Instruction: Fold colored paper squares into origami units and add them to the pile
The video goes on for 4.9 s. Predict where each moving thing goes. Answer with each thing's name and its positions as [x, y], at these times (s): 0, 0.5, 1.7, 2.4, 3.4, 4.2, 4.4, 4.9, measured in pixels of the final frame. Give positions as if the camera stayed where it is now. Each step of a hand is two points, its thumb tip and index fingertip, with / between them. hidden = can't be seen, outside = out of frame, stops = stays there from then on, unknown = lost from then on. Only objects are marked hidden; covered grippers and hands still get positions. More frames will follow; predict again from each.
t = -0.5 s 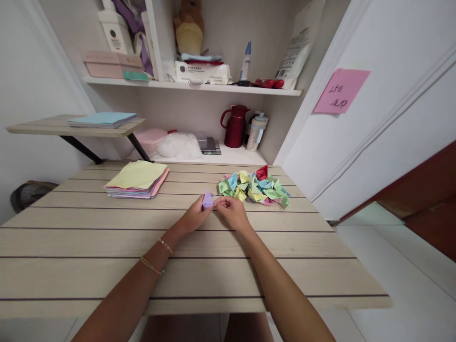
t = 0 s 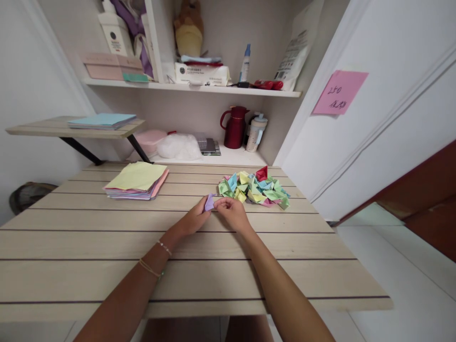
purple folded paper: [210, 202] [212, 201] [210, 210] [207, 210] [204, 215] [208, 205] stops
left hand: [210, 212]/[214, 196] [208, 210]/[213, 193] [211, 212]/[210, 217] [211, 210]/[209, 215] [207, 211]/[205, 220] [209, 206]/[207, 203] stops
right hand: [218, 207]/[215, 206] [212, 209]/[212, 203] [213, 209]/[213, 203] [216, 204]/[208, 200] [211, 219]/[207, 211] [217, 208]/[214, 210] stops

